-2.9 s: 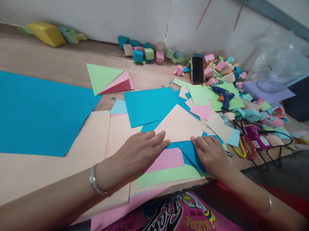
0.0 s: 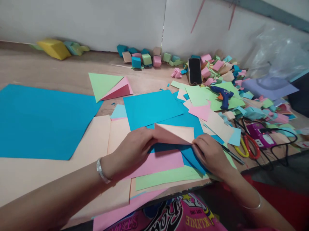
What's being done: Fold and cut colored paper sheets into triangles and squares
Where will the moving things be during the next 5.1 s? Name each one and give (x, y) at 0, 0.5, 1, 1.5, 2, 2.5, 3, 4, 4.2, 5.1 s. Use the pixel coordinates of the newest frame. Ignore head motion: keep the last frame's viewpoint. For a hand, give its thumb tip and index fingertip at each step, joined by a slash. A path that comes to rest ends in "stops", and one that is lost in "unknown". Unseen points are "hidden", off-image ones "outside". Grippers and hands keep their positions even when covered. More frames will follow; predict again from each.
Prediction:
peach paper sheet: (171, 135) (170, 127) (169, 127) (169, 128) (169, 127) (170, 123) (170, 124) (170, 124) stops
metal craft knife: (232, 154) (232, 154) (232, 154) (232, 154) (232, 154) (221, 144) (209, 148) (205, 149) (205, 151) (201, 148)
left hand: (155, 139)/(156, 142) (159, 136)/(156, 128) (161, 138)/(163, 138) (162, 149)/(161, 151) (151, 148)/(149, 156) (170, 156)/(181, 138) unknown
right hand: (195, 145)/(193, 147) (193, 142)/(196, 147) (190, 144)/(187, 146) (190, 149)/(186, 144) (208, 152)/(201, 145) (231, 152)/(225, 144) (218, 154)/(210, 147) (215, 156)/(203, 148) (216, 158)/(204, 150) (210, 156)/(201, 148)

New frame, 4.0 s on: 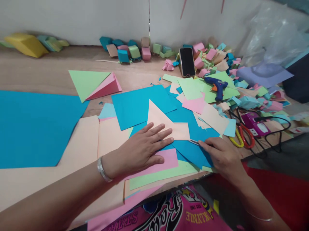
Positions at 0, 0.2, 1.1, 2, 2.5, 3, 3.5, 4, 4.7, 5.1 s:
metal craft knife: (198, 143) (198, 145) (194, 143) (193, 145) (197, 150) (200, 153) (203, 157) (204, 159) stops
left hand: (166, 163)/(176, 140) (166, 163)/(176, 140) (166, 161)/(175, 139) (167, 163)/(176, 140) (167, 162)/(176, 140) (168, 165)/(177, 142) (169, 166)/(180, 143) stops
right hand: (209, 149)/(197, 142) (210, 151)/(198, 144) (204, 149)/(195, 142) (206, 151)/(197, 143) (208, 155)/(205, 151) (210, 161)/(209, 155) (222, 171)/(220, 167) (221, 181)/(218, 167) (218, 187)/(215, 183) (221, 178)/(219, 172)

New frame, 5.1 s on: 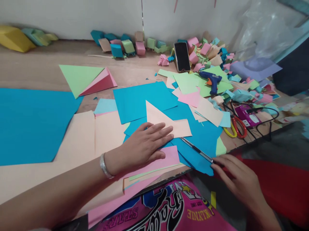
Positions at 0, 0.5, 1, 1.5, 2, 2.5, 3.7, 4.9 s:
peach paper sheet: (159, 118) (157, 118) (155, 115) (155, 115) (155, 115) (157, 110) (152, 114) (130, 99)
metal craft knife: (198, 150) (194, 152) (184, 149) (190, 151) (201, 149) (197, 143) (158, 86) (168, 89)
left hand: (166, 157)/(176, 136) (171, 174)/(181, 153) (172, 188)/(182, 160) (175, 192)/(182, 160) (174, 186)/(183, 160) (158, 134)/(164, 125) (151, 128)/(153, 124) (132, 120)/(140, 116)
right hand: (215, 166)/(213, 161) (211, 167)/(209, 164) (196, 161)/(195, 158) (202, 164)/(202, 164) (220, 164)/(221, 162) (219, 153)/(214, 147) (171, 99)/(166, 93) (173, 92)/(174, 96)

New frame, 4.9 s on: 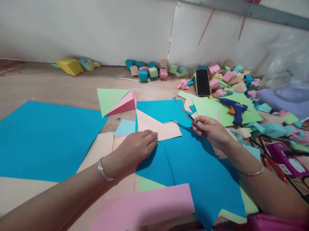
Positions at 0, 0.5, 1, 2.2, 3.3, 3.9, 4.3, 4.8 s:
peach paper sheet: (151, 125) (151, 125) (151, 125) (151, 129) (155, 127) (159, 130) (160, 131) (157, 129)
metal craft knife: (190, 117) (193, 116) (189, 118) (184, 138) (187, 123) (188, 125) (185, 136) (183, 138)
left hand: (150, 147)/(158, 142) (151, 148)/(158, 144) (148, 148)/(158, 141) (183, 158)/(183, 147) (166, 131)/(168, 124) (162, 127)/(166, 127) (162, 125)/(165, 126) (165, 136)/(171, 126)
right hand: (194, 122)/(195, 125) (194, 120)/(191, 123) (194, 124)/(191, 129) (181, 136)/(178, 142) (199, 129)/(192, 125) (197, 127)/(193, 127) (191, 137)/(184, 134) (190, 139)/(187, 139)

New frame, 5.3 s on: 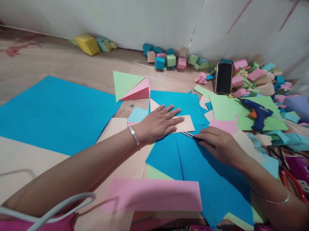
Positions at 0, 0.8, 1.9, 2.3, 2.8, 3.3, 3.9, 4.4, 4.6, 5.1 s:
peach paper sheet: (171, 121) hidden (168, 129) (168, 129) (167, 130) (167, 130) (167, 130) (166, 132) (185, 127) (192, 124)
metal craft knife: (193, 137) (189, 139) (176, 141) (173, 141) (167, 143) (166, 144) (166, 146) (210, 124) (200, 126) hidden
right hand: (202, 141)/(194, 139) (199, 142)/(191, 141) (188, 147)/(181, 144) (184, 145)/(176, 143) (178, 148)/(171, 146) (177, 150)/(170, 147) (184, 149)/(174, 147) (208, 127)/(205, 123) (208, 128)/(205, 124) (204, 135)/(199, 134)

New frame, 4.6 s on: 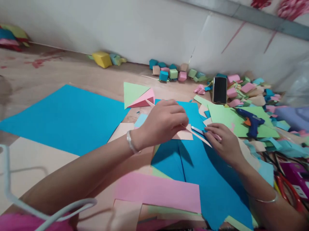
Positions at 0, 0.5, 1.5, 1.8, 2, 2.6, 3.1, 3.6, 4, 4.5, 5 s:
peach paper sheet: (188, 129) (190, 128) (193, 120) (194, 124) (195, 125) (189, 89) (186, 76) (188, 132) (187, 137) (190, 127) (183, 129)
metal craft knife: (200, 132) hidden hidden hidden hidden (201, 132) (199, 127) (238, 117) (227, 122) (223, 123) (209, 138)
left hand: (185, 124)/(182, 129) (188, 148)/(188, 153) (189, 140)/(188, 128) (186, 143)/(186, 134) (185, 140)/(185, 133) (170, 101)/(166, 94) (160, 89)/(163, 85) (173, 121)/(174, 122) (176, 121)/(175, 123) (175, 129)/(172, 126) (178, 111)/(173, 108)
right hand: (207, 133)/(205, 130) (204, 139)/(200, 138) (209, 130)/(207, 133) (213, 128)/(209, 131) (209, 132)/(207, 133) (209, 133)/(206, 136) (207, 135)/(204, 132) (221, 125)/(217, 119) (215, 133)/(210, 127) (211, 132)/(211, 133) (201, 143)/(205, 146)

